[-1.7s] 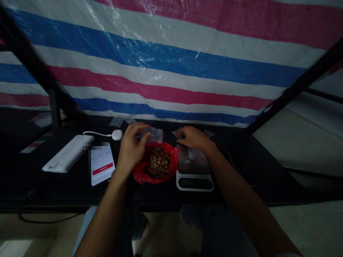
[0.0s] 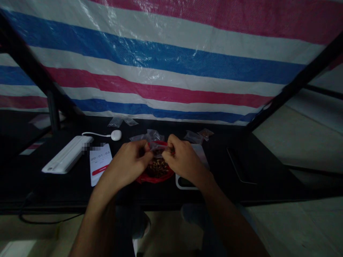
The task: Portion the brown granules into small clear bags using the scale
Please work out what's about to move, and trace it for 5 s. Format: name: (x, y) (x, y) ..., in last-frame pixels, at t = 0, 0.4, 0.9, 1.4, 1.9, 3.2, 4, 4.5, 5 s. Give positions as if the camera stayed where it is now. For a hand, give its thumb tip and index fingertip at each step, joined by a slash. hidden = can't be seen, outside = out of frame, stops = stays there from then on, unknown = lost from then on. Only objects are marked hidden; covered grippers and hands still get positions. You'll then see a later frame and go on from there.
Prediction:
small clear zip bag: (158, 149) (157, 150) (154, 152) (154, 150) (154, 149) (172, 136) stops
small clear zip bag: (193, 137) (193, 137) (193, 137) (193, 137) (193, 137) (193, 137) (189, 133) (192, 132) (193, 130)
left hand: (153, 151)/(150, 159) (157, 160)/(158, 147) (146, 157)/(156, 142) (153, 152)/(160, 137) (153, 148)/(158, 135) (159, 137)/(159, 132) (175, 134)/(177, 135) (180, 138)/(183, 131) unknown
right hand: (166, 152)/(168, 152) (166, 149)/(166, 150) (158, 162)/(152, 141) (153, 163)/(155, 138) (150, 166)/(153, 136) (195, 137)/(195, 141) (189, 140)/(191, 129) (193, 140)/(191, 133) (194, 137)/(194, 130)

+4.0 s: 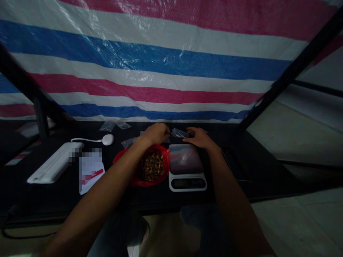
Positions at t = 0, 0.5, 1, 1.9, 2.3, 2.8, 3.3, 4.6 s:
small clear zip bag: (180, 133) (184, 132) (185, 130) (143, 134) (146, 134) (176, 122) (177, 134) (177, 134)
small clear zip bag: (196, 134) (196, 134) (196, 134) (196, 134) (196, 134) (199, 133) (200, 133) (169, 129)
left hand: (168, 136)/(170, 136) (174, 139)/(176, 131) unknown
right hand: (183, 140)/(185, 129) (186, 140)/(185, 133) (187, 137)/(187, 130) (145, 146)/(148, 142) (147, 142)/(152, 133) (176, 129)/(178, 126) (201, 141)/(198, 138) (175, 132)/(176, 132)

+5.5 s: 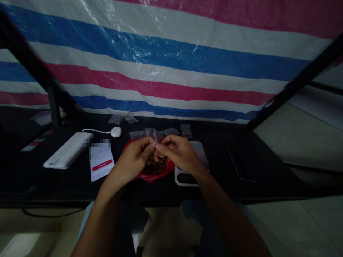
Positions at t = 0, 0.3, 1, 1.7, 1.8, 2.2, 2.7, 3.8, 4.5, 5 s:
small clear zip bag: (158, 141) (158, 147) (156, 147) (146, 151) (146, 151) (146, 147) (146, 143) (200, 134) stops
left hand: (161, 143)/(157, 153) (160, 148)/(158, 161) (154, 153)/(152, 137) (142, 154)/(148, 141) (143, 154)/(148, 139) (147, 151)/(150, 132) (149, 148)/(149, 128) unknown
right hand: (152, 149)/(160, 150) (157, 152)/(162, 154) (165, 147)/(168, 150) (153, 164)/(150, 140) (151, 165)/(150, 142) (150, 159)/(149, 140) (149, 156)/(149, 134) (167, 145)/(162, 140) (159, 153)/(155, 155) (191, 144)/(187, 143)

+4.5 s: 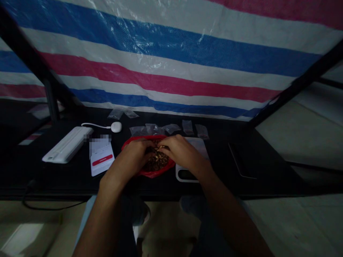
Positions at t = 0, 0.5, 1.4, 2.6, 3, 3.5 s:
right hand: (161, 149)/(156, 151) (193, 140)/(189, 139) (195, 145)/(192, 142) (165, 153)/(160, 155) (185, 141)/(179, 141) (193, 145)/(190, 142)

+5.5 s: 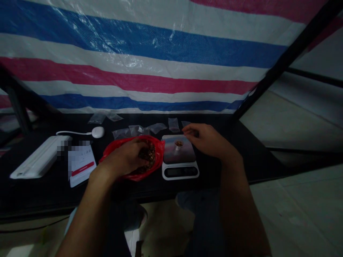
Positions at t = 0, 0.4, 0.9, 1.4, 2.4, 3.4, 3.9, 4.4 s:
left hand: (146, 158)/(150, 148) (141, 153)/(148, 152) (135, 156)/(143, 155) (137, 152)/(143, 154) (138, 151)/(145, 150) (169, 150)/(171, 153) (180, 140)/(181, 144) (169, 136)/(173, 137)
right hand: (188, 135)/(180, 134) (148, 151)/(145, 149) (146, 155)/(142, 158) (178, 141)/(175, 140) (182, 137)/(178, 138) (184, 135)/(181, 136) (189, 132)/(186, 131) (191, 131)/(188, 132)

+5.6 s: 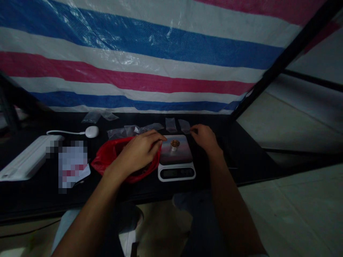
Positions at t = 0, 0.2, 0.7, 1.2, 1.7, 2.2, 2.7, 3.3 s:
small clear zip bag: (184, 126) (184, 126) (180, 122) (160, 138) (158, 145) (162, 146) (162, 147) (161, 143)
tiny clear measuring cup: (175, 146) (175, 146) (175, 146) (175, 146) (175, 146) (174, 142) (172, 140) (174, 136)
left hand: (161, 140)/(167, 142) (157, 141)/(163, 141) (167, 146)/(162, 123) (165, 146)/(163, 127) (160, 149)/(162, 137) (168, 152)/(165, 141) (169, 151)/(167, 140) (166, 148)/(168, 135)
right hand: (193, 131)/(189, 130) (193, 127)/(190, 124) (187, 124)/(184, 122) (168, 134)/(167, 143) (179, 147)/(177, 134) (175, 147)/(171, 141) (174, 145)/(164, 136) (178, 143)/(169, 128)

